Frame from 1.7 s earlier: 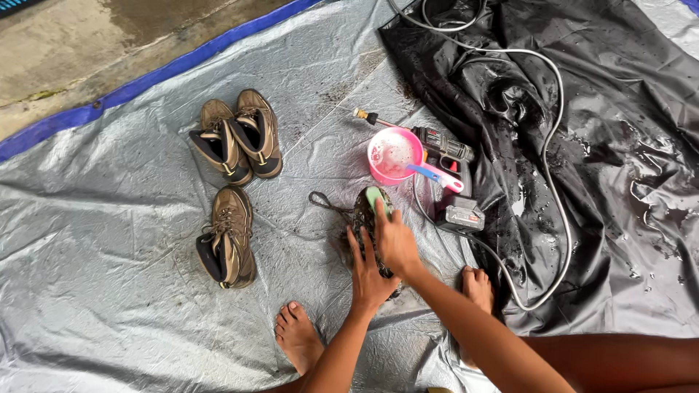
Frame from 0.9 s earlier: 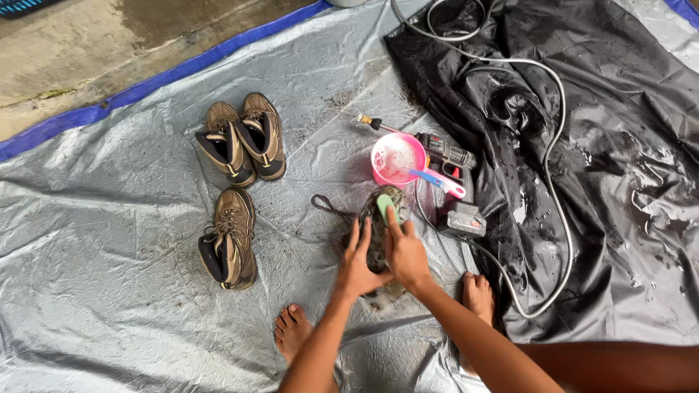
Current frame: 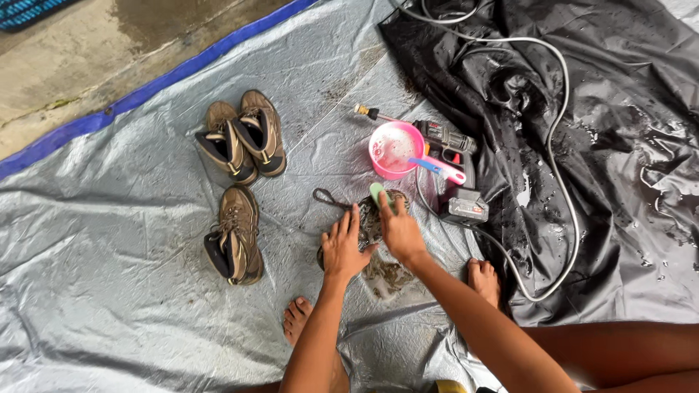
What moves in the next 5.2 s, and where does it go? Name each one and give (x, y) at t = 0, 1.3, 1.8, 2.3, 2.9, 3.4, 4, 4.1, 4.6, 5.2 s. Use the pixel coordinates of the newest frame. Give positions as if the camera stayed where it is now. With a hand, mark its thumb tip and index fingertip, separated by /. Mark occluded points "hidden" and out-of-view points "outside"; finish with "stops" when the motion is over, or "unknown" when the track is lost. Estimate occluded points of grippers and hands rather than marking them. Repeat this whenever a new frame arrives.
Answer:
green scrub brush: (381, 198) (361, 201) (373, 230) (379, 212) (377, 193) (386, 184) (385, 205) (384, 213) (386, 184) (387, 185)
left hand: (377, 247)/(355, 206) (363, 240)/(356, 204) (364, 238)/(353, 202) (371, 243)/(357, 207) stops
right hand: (380, 214)/(378, 193) (368, 221)/(361, 195) (380, 253)/(372, 228) (381, 237)/(378, 207) (379, 213)/(377, 189) (387, 200)/(384, 176) (386, 225)/(388, 203) (383, 235)/(385, 212) (385, 198)/(386, 178) (384, 202)/(387, 180)

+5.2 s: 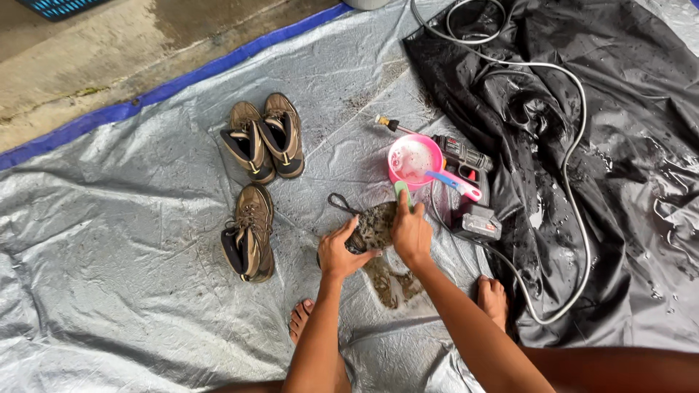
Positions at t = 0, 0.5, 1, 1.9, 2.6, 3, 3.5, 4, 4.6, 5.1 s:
green scrub brush: (403, 196) (410, 213) (416, 214) (393, 231) (397, 229) (410, 207) (412, 208) (399, 219) (389, 225) (384, 236)
left hand: (381, 252)/(358, 214) (384, 251)/(373, 209) (385, 251)/(375, 209) (385, 245)/(365, 203) (382, 247)/(362, 205) (386, 249)/(366, 208) stops
right hand: (399, 213)/(403, 191) (405, 229)/(410, 208) (407, 226)/(417, 208) (390, 253)/(392, 227) (391, 250)/(397, 225) (402, 220)/(409, 201) (405, 217)/(411, 201) (394, 234)/(397, 213) (386, 243)/(389, 219) (383, 257)/(381, 233)

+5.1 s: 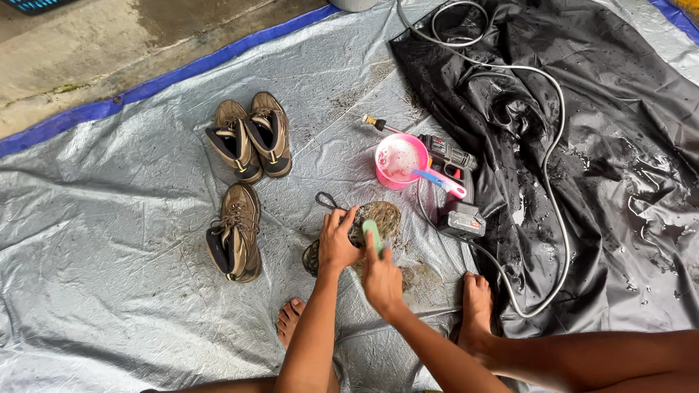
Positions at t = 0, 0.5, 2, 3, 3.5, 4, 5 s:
green scrub brush: (371, 235) (384, 202) (393, 223) (401, 214) (399, 167) (370, 219) (371, 231)
right hand: (370, 255)/(369, 232) (381, 214)/(381, 195) (389, 241)/(392, 218) (407, 218)/(404, 213) (394, 175)/(401, 174) (370, 237)/(372, 218) (370, 247)/(370, 228)

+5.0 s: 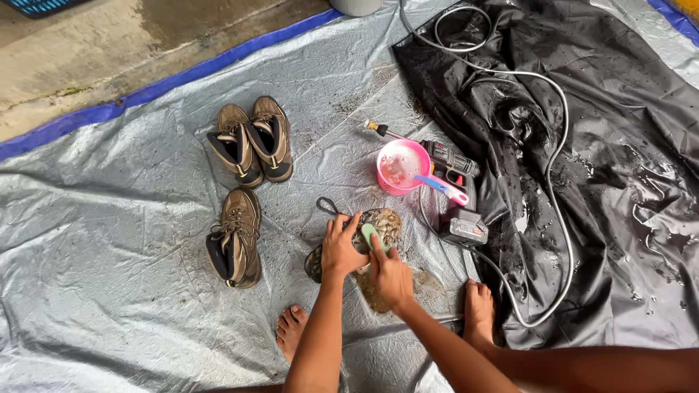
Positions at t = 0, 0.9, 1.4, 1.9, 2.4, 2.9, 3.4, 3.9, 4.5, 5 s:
green scrub brush: (372, 238) (379, 217) (382, 250) (388, 221) (393, 211) (390, 245) (400, 231) (404, 219) (393, 224) (382, 247)
right hand: (371, 255)/(371, 236) (377, 229)/(379, 213) (379, 272)/(385, 247) (384, 235)/(387, 217) (387, 221)/(391, 205) (383, 265)/(390, 246) (388, 244)/(396, 231) (391, 230)/(401, 217) (386, 235)/(392, 220) (373, 265)/(381, 244)

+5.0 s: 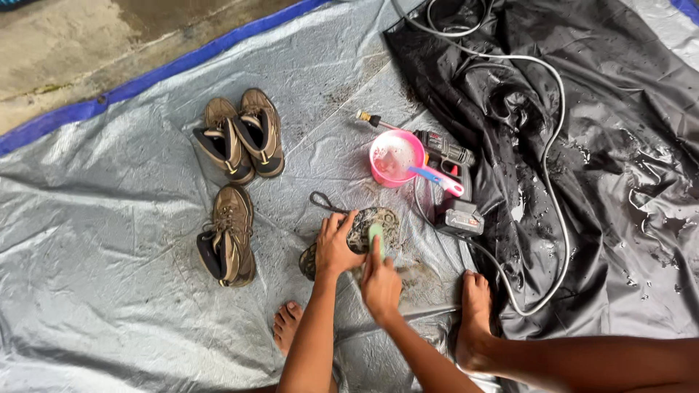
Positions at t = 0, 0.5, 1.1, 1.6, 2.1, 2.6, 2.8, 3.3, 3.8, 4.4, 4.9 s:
green scrub brush: (377, 239) (392, 206) (367, 213) (359, 242) (352, 233) (354, 206) (358, 220) (363, 205) (374, 239) (376, 241) (387, 205)
left hand: (369, 253)/(355, 211) (365, 255)/(354, 214) (360, 259)/(344, 220) (352, 256)/(344, 222) (348, 250)/(342, 225) (354, 254)/(342, 223) (357, 254)/(341, 224) stops
right hand: (368, 257)/(375, 236) (387, 218)/(390, 202) (366, 227)/(367, 205) (358, 264)/(358, 237) (356, 253)/(351, 230) (355, 223)/(352, 200) (359, 242)/(357, 217) (365, 223)/(362, 200) (372, 262)/(375, 238) (370, 264)/(376, 238) (381, 215)/(388, 199)

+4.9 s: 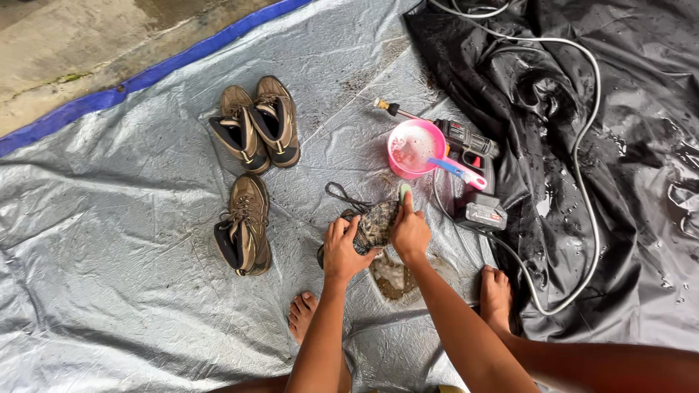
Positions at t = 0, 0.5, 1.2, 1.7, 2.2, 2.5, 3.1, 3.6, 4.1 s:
green scrub brush: (405, 198) (406, 219) (402, 222) (403, 219) (404, 200) (401, 222) (415, 214) (420, 205) (393, 222)
left hand: (376, 250)/(358, 217) (378, 254)/(359, 220) (377, 246)/(376, 212) (385, 250)/(379, 212) (379, 248)/(375, 203) stops
right hand: (399, 208)/(406, 191) (401, 233)/(408, 214) (397, 240)/(404, 218) (401, 237)/(405, 215) (403, 223)/(407, 197) (398, 246)/(404, 220) (406, 232)/(415, 212) (414, 213)/(421, 198) (383, 243)/(395, 219)

